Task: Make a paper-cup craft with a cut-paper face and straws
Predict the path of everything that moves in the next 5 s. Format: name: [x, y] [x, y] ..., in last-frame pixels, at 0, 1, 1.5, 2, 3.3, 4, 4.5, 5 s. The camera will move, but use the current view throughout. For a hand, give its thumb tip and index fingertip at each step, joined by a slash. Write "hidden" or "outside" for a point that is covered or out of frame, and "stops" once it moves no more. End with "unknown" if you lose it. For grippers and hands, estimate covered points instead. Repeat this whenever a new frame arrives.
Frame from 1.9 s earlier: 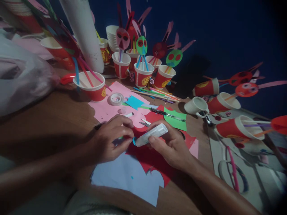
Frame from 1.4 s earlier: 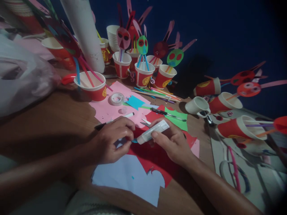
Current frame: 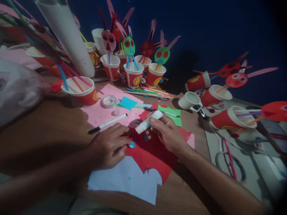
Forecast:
white glue stick: [149, 122] [142, 131] [126, 133] [124, 132] [126, 130] [114, 122] [103, 124] [85, 112]
left hand: [124, 145]/[132, 145] [133, 144]/[140, 129] [127, 138]/[133, 130] [125, 136]/[128, 131] [122, 133]/[127, 128] [114, 119]/[118, 118] [107, 118]/[111, 118] [73, 100]/[95, 104]
right hand: [148, 118]/[148, 122] [147, 131]/[143, 130] [138, 132]/[133, 150] [132, 141]/[134, 142] [133, 139]/[136, 142] [137, 137]/[142, 124] [153, 121]/[152, 125] [135, 119]/[132, 119]

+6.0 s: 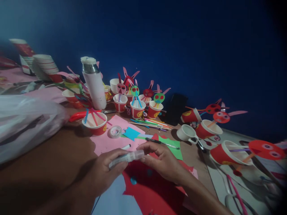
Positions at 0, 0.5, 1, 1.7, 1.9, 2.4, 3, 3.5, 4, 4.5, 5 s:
white glue stick: [125, 159] [124, 167] [132, 157] [154, 128] [153, 128] [154, 127] [157, 127] stops
clear glue stick cap: [139, 154] [136, 161] [143, 150] [157, 123] [156, 123] [156, 123] [160, 123] stops
left hand: [126, 161]/[131, 157] [125, 169]/[130, 158] [119, 161]/[125, 147] [103, 142]/[112, 141] [100, 141]/[109, 143] [100, 141]/[108, 145] [104, 144]/[112, 150] [105, 169]/[108, 174] [112, 176]/[115, 183] [112, 177]/[116, 185] [124, 173]/[124, 187]
right hand: [140, 157]/[136, 151] [136, 165]/[133, 160] [144, 150]/[141, 147] [156, 127]/[153, 122] [155, 128]/[153, 122] [154, 127]/[154, 124] [162, 126]/[162, 119] [139, 175]/[134, 179] [135, 177]/[132, 179] [136, 178]/[135, 182] [141, 183]/[137, 186]

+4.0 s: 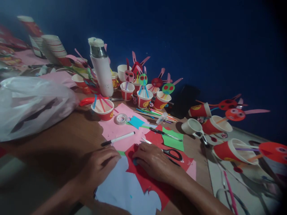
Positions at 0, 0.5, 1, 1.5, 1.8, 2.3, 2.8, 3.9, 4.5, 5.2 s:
small blue paper cutout: [135, 162] [136, 165] [137, 162] [134, 164] [132, 159] [133, 160] [133, 158] [142, 145] [150, 136] [149, 136]
paper cup with red face, green leaf ears and straws: [103, 110] [103, 110] [103, 110] [103, 110] [103, 110] [103, 110] [103, 110] [105, 110] [130, 134] [131, 135]
left hand: [117, 156]/[120, 162] [118, 157]/[120, 163] [128, 155]/[127, 166] [133, 161]/[129, 166] [130, 157]/[128, 163] [130, 158]/[129, 163] [128, 156]/[128, 160] [110, 110]/[102, 96] [137, 134]/[126, 112] [138, 135]/[124, 112]
right hand: [137, 159]/[135, 161] [138, 160]/[137, 163] [143, 165]/[139, 167] [140, 168]/[138, 171] [146, 158]/[140, 157] [138, 158]/[140, 162] [139, 155]/[140, 162] [144, 143]/[145, 148] [154, 134]/[154, 140] [151, 135]/[153, 141]

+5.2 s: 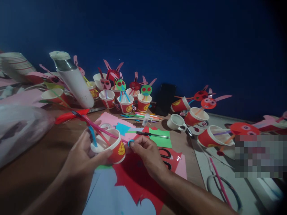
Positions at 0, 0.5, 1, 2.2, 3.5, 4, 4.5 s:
small blue paper cutout: [130, 143] [132, 143] [132, 144] [133, 144] [129, 141] [124, 142] [118, 143]
paper cup with red face, green leaf ears and straws: [110, 146] [112, 147] [113, 147] [114, 150] [111, 146] [103, 148] [95, 149]
left hand: [114, 146]/[101, 123] [115, 145]/[101, 124] [115, 147]/[104, 126] [117, 145]/[109, 127] [112, 141]/[105, 125] unknown
right hand: [130, 142]/[134, 147] [131, 142]/[136, 147] [132, 142]/[136, 141] [130, 144]/[131, 150] [136, 139]/[133, 148] [142, 152]/[142, 157] [141, 160]/[140, 161]

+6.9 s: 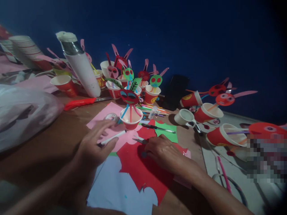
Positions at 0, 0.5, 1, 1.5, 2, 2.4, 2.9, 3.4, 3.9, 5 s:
small blue paper cutout: [143, 154] [143, 154] [143, 154] [143, 154] [143, 154] [143, 154] [144, 154] [136, 151] [134, 151] [114, 128]
left hand: [115, 137]/[116, 126] [130, 157]/[134, 159] [131, 156]/[135, 158] [130, 154]/[134, 158] [130, 154]/[134, 156] [130, 153]/[135, 155] [131, 152]/[135, 155] [134, 154]/[132, 154] [134, 152]/[131, 154] [114, 130]/[111, 131]
right hand: [149, 151]/[147, 155] [150, 154]/[148, 156] [148, 156]/[150, 159] [151, 155]/[148, 156] [148, 154]/[149, 156] [149, 156]/[148, 157] [148, 154]/[146, 155] [139, 149]/[139, 155] [137, 150]/[138, 154] [135, 134]/[133, 123]

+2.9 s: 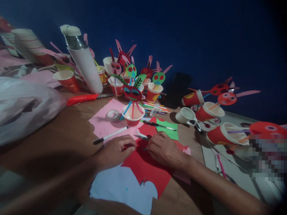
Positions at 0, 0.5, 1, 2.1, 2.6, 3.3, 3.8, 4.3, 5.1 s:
small blue paper cutout: [144, 150] [137, 146] [136, 146] [116, 124] [119, 118] [124, 112] [124, 114] [123, 116] [124, 117]
left hand: [132, 147]/[136, 150] [136, 149]/[134, 149] [135, 147]/[133, 149] [117, 125]/[113, 126] [119, 119]/[116, 120] [124, 113]/[120, 115] [125, 116]/[120, 118] [124, 120]/[118, 120] [124, 122]/[123, 113]
right hand: [149, 149]/[147, 151] [141, 145]/[141, 150] [138, 145]/[140, 149] [137, 130]/[135, 119] [139, 118]/[140, 120] [145, 113]/[145, 119] [143, 114]/[144, 120] [141, 118]/[142, 123] [141, 118]/[143, 123]

